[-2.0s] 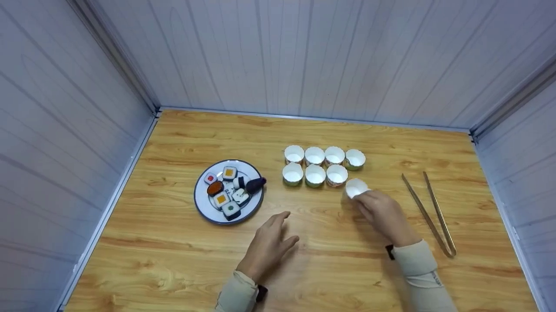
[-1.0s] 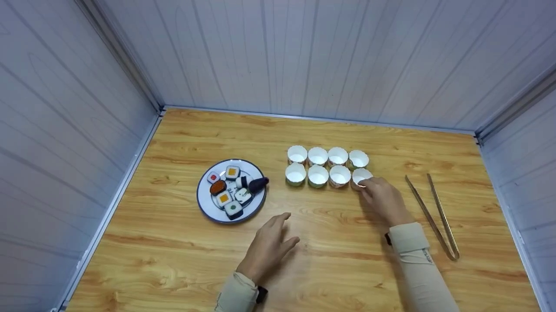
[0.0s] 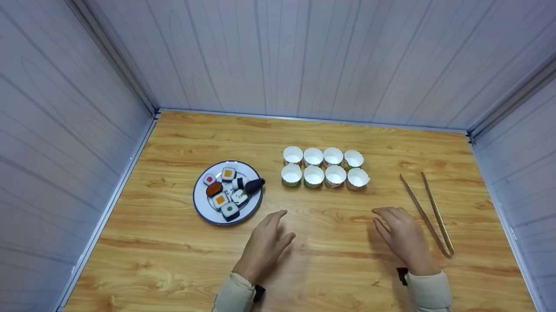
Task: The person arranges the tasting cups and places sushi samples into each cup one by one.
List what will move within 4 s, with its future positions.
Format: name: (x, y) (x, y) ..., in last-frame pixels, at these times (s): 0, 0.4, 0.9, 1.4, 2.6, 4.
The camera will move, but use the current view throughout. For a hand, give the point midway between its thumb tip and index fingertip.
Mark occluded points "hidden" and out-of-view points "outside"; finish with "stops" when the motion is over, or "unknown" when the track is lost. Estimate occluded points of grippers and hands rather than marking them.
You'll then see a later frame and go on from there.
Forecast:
metal tongs: (431, 217) (431, 217) (431, 217) (431, 217) (429, 213) (410, 205)
left hand: (287, 220) (258, 209) (208, 200) (199, 206) stops
right hand: (370, 214) (378, 213) (389, 213) (411, 209) (426, 221) (407, 200)

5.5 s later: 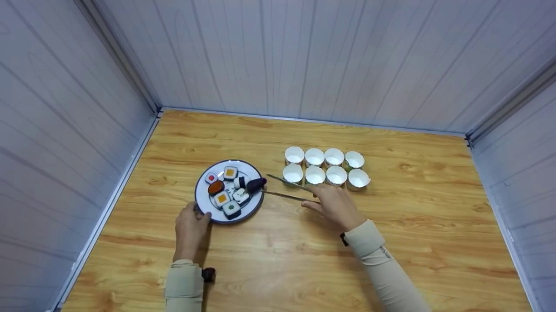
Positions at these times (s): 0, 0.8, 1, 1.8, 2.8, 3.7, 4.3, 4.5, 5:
metal tongs: (308, 195) (303, 194) (303, 193) (305, 193) (327, 168) (331, 165) (329, 164) (330, 164) (326, 169)
dark purple sushi piece: (255, 185) (256, 185) (256, 185) (259, 183) (293, 153) stops
right hand: (300, 194) (296, 196) (296, 196) (297, 194) (327, 171) (333, 168) (331, 167) (331, 167) (324, 171)

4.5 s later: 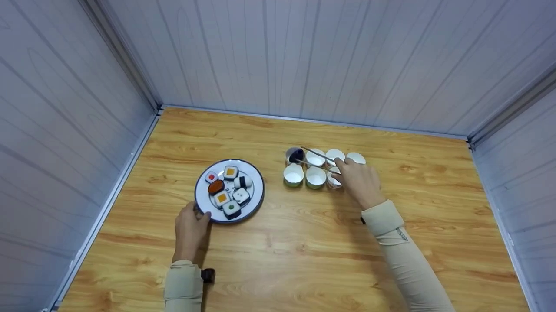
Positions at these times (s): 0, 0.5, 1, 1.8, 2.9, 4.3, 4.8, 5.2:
metal tongs: (331, 166) (327, 171) (315, 181) (294, 188) (284, 187) (293, 189) (300, 183) (312, 179)
white sushi with black band: (243, 181) (243, 181) (243, 181) (243, 181) (243, 181) (250, 180) (257, 173) (268, 165)
right hand: (333, 169) (326, 172) (311, 182) (291, 189) (281, 189) (291, 193) (299, 189) (308, 180)

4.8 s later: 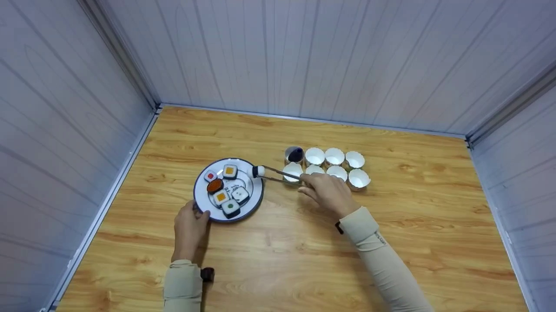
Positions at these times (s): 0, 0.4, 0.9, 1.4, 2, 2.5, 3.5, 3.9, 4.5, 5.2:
metal tongs: (300, 182) (312, 178) (334, 171) (350, 170) (351, 171) (350, 172) (324, 180) (303, 194) (285, 202) (279, 200)
white sushi with black band: (256, 172) (267, 164) (291, 155) (311, 152) (315, 155) stops
right hand: (299, 188) (307, 179) (329, 172) (347, 173) (351, 175) (349, 176) (321, 184) (300, 194) (283, 203) (278, 201)

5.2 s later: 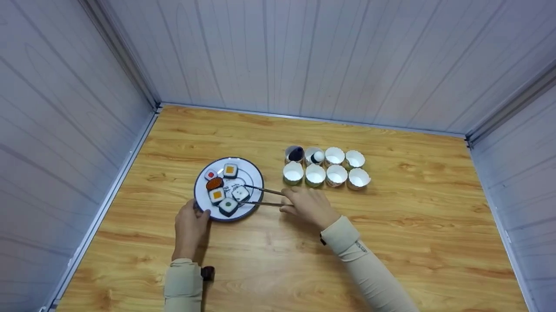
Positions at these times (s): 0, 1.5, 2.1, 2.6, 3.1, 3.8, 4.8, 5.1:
metal tongs: (280, 199) (321, 181) (354, 171) (364, 171) (364, 172) (362, 172) (311, 189) (292, 201)
white speckled sushi roll: (241, 194) (283, 165) (322, 152) (335, 153) stops
right hand: (278, 200) (320, 184) (355, 173) (365, 174) (365, 175) (361, 174) (308, 190) (289, 200)

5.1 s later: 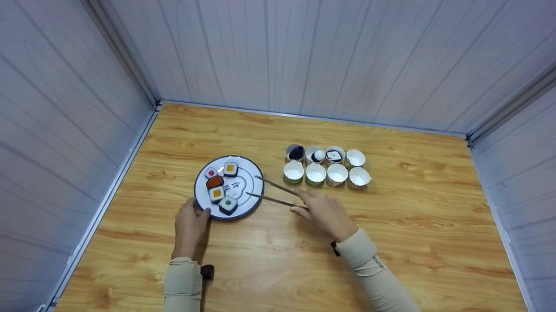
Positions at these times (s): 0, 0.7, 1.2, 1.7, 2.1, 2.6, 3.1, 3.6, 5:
metal tongs: (293, 199) (270, 215) (269, 215) (270, 214) (281, 210) (304, 198) (330, 187) (356, 179) (385, 179)
sushi roll with green center: (228, 205) (228, 205) (228, 204) (230, 204) (241, 196) (264, 180) (293, 166) (324, 154) (356, 156)
right hand: (290, 198) (269, 218) (267, 218) (270, 216) (280, 210) (302, 199) (328, 190) (355, 181) (383, 181)

